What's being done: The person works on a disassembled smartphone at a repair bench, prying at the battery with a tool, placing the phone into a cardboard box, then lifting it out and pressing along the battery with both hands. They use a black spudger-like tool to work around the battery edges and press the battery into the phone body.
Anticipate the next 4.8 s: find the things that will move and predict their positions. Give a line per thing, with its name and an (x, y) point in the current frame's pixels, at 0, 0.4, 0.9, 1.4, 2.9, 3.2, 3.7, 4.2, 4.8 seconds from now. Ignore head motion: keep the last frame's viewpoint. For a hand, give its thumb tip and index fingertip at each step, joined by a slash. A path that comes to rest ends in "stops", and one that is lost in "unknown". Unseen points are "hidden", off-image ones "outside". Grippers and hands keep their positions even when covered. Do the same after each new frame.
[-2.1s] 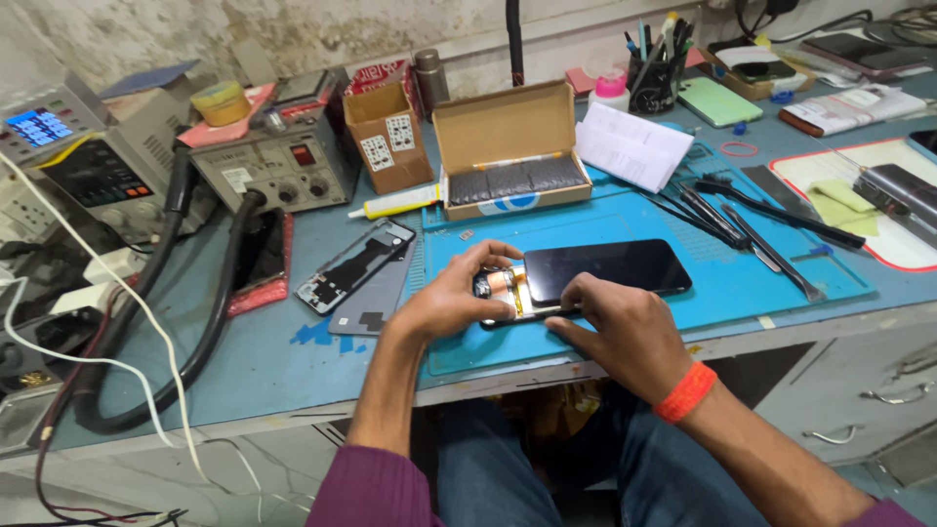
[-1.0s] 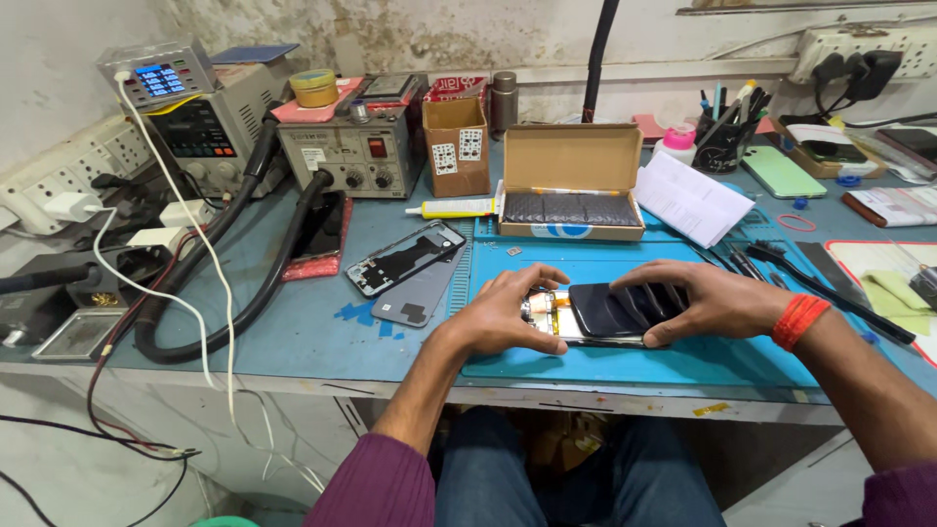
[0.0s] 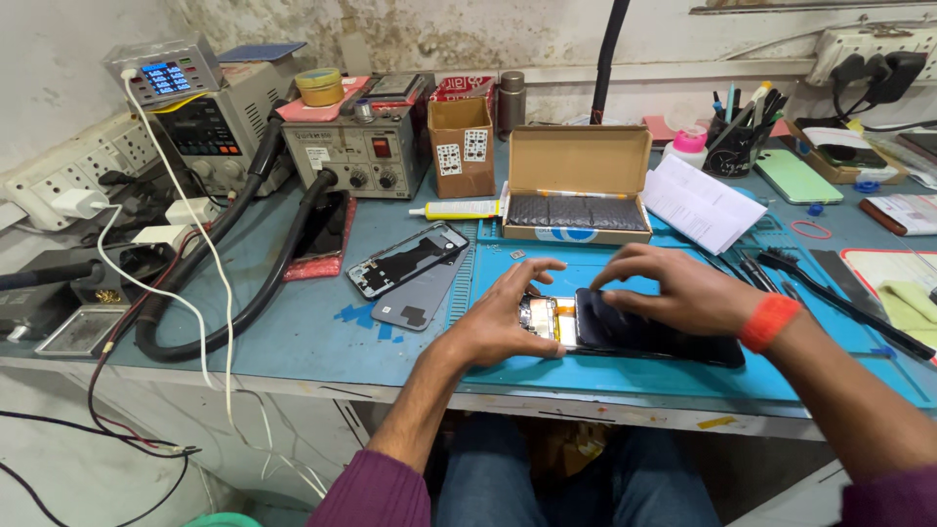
black phone screen assembly: (656, 328) (641, 330) (641, 330) (641, 330) (641, 330) (659, 324) (652, 276) (694, 256) (673, 261)
opened phone body with battery: (586, 331) (577, 329) (577, 326) (578, 329) (579, 328) (586, 327) (628, 313) stops
left hand: (562, 354)/(561, 268) (527, 305)/(536, 255) (527, 303)/(534, 254) (523, 304)/(532, 255) (524, 305)/(536, 260) (531, 302)/(535, 264) (531, 280)/(528, 247) (629, 235)/(641, 220) (636, 258)/(635, 238)
right hand: (609, 306)/(593, 290) (570, 291)/(552, 302) (560, 281)/(550, 288) (571, 304)/(556, 314) (641, 349)/(616, 277) (671, 374)/(649, 302) (691, 323)/(666, 298) (736, 277)/(661, 269) (724, 271)/(646, 266)

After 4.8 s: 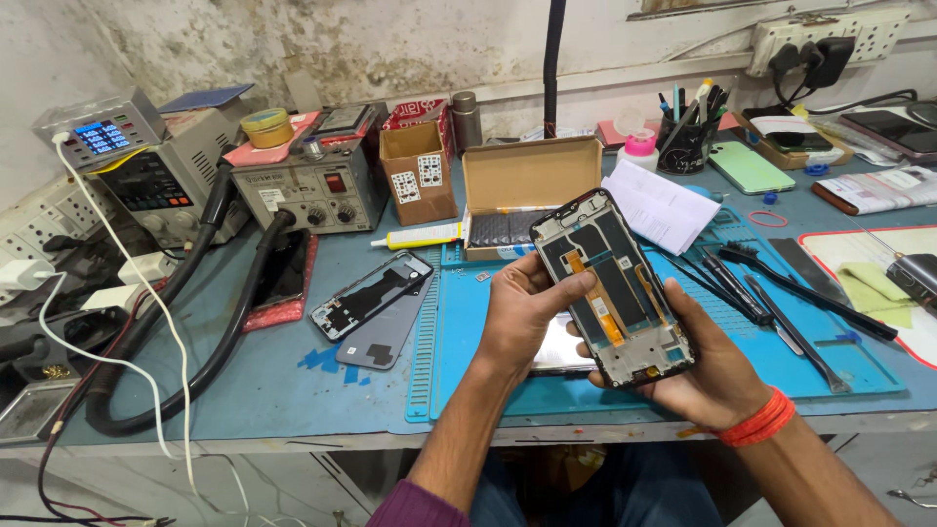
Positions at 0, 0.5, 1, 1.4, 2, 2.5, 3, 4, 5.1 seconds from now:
black phone screen assembly: (612, 288) (593, 277) (610, 290) (626, 329) (622, 352) (616, 360) stops
left hand: (588, 280)/(587, 258) (572, 270)/(554, 243) (589, 301)/(554, 287) (547, 318)/(592, 312) (553, 343)/(635, 339) stops
right hand: (674, 283)/(602, 284) (640, 325)/(623, 291) (635, 306)/(643, 276) (656, 299)/(654, 262) (632, 305)/(625, 272) (631, 311)/(626, 276) stops

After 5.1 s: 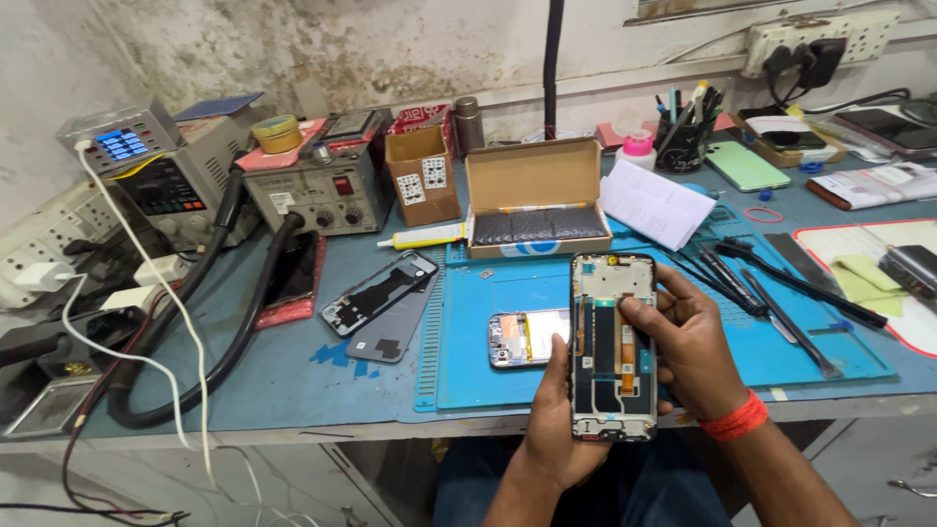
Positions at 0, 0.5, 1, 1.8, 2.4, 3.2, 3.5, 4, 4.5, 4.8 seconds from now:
black phone screen assembly: (613, 347) (610, 348) (609, 350) (608, 349) (531, 227) (538, 202) (535, 220) (538, 217) (530, 230) (535, 233)
left hand: (551, 335)/(634, 328) (545, 335)/(634, 332) (545, 337)/(633, 332) (538, 340)/(633, 334) (532, 270)/(519, 213) (458, 162)/(491, 151) (469, 181)/(492, 175) (486, 186)/(504, 176) (495, 207)/(482, 198) (509, 244)/(498, 227)
right hand: (628, 302)/(620, 272) (626, 302)/(619, 270) (625, 302)/(616, 271) (629, 304)/(622, 272) (573, 337)/(560, 262) (572, 249)/(605, 147) (564, 268)/(558, 210) (552, 254)/(525, 193) (555, 252)/(532, 226) (557, 244)/(541, 228)

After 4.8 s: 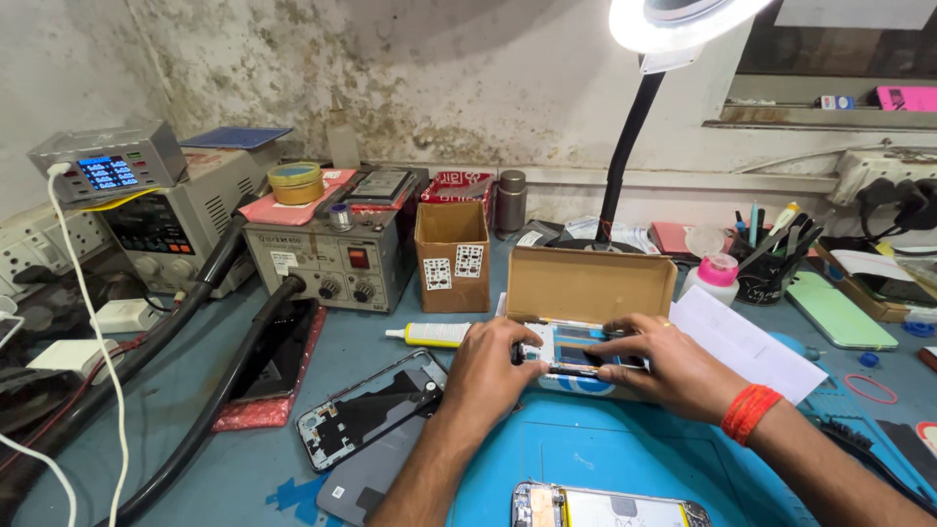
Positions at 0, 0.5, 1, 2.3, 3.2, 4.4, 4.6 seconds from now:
flat cardboard box with hinged lid: (586, 325) (586, 325) (592, 332) (589, 346) (589, 372) (584, 355) (587, 359)
left hand: (546, 368)/(534, 341) (532, 356)/(531, 353) (522, 321)/(490, 267) (554, 332)/(497, 259) (528, 366)/(517, 347) (529, 305)/(520, 272) (537, 314)/(527, 289)
right hand: (605, 377)/(585, 349) (614, 362)/(600, 347) (665, 266)/(659, 261) (623, 342)/(658, 298) (652, 383)/(635, 347) (616, 380)/(610, 339) (595, 390)/(583, 344)

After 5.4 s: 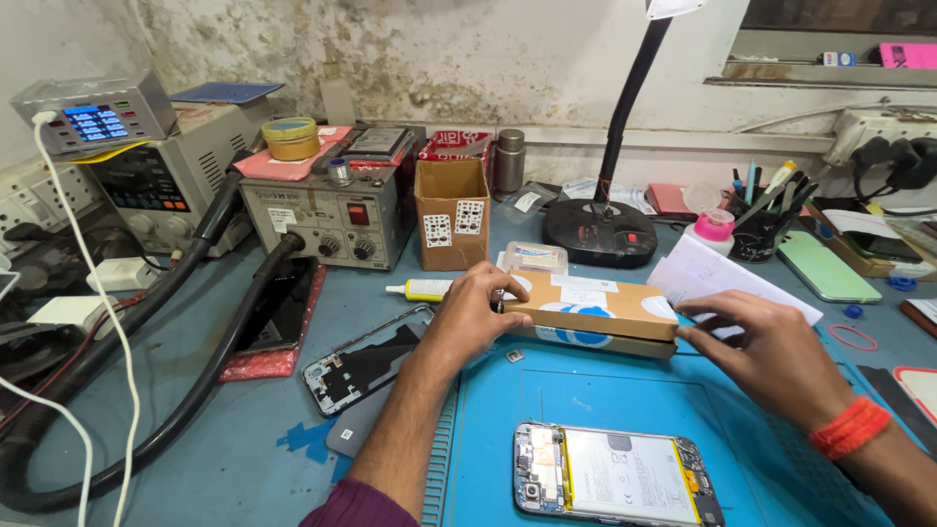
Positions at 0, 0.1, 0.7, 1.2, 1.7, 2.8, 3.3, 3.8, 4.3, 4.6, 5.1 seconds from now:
opened phone body with battery: (615, 474) (615, 474) (615, 474) (615, 474) (615, 474) (615, 474) (615, 481) (613, 486) (619, 493) stops
left hand: (528, 327)/(523, 300) (529, 324)/(524, 298) (518, 318)/(517, 301) (512, 339)/(524, 314) (505, 330)/(531, 306) (521, 338)/(528, 314) outside/(554, 394) (555, 477)/(542, 391) (577, 374)/(573, 367) (588, 381)/(577, 373) (536, 468)/(530, 423)
right hand: (677, 335)/(676, 307) (674, 343)/(669, 309) (661, 336)/(660, 320) (655, 363)/(648, 330) (654, 353)/(657, 331) (671, 379)/(668, 335) outside/(658, 414) outside/(662, 423) (707, 473)/(702, 422) (818, 442)/(834, 427) (823, 463)/(868, 452)

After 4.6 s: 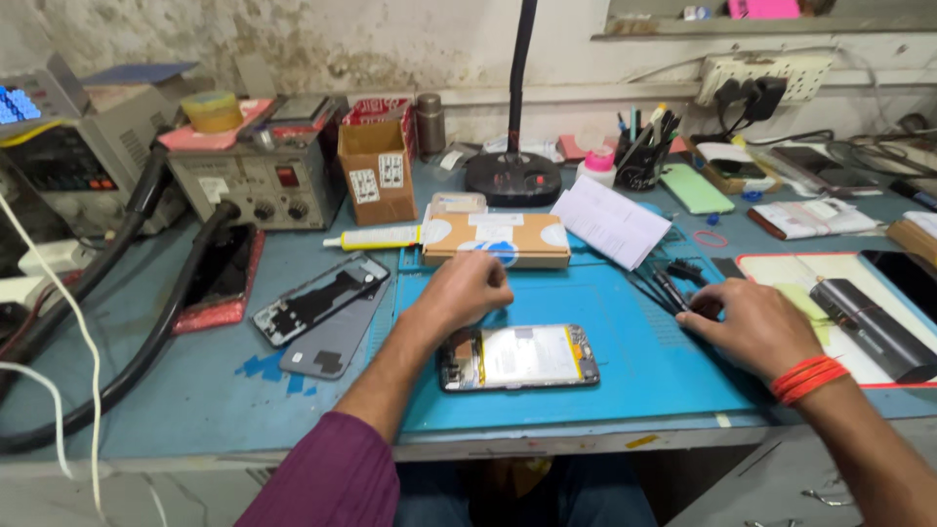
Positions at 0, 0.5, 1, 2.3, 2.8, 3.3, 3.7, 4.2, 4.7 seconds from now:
black precision screwdriver: (672, 293) (672, 293) hidden (494, 305) (499, 319) (470, 332) (466, 332) stops
left hand: (506, 296)/(498, 292) (456, 350)/(450, 319) (461, 363)/(455, 323) (473, 365)/(459, 316) (465, 378)/(468, 330) (436, 403)/(452, 341) (434, 404)/(451, 343) (434, 404)/(453, 344) (433, 399)/(445, 344)
right hand: (681, 316)/(695, 305) (694, 338)/(725, 325) unknown

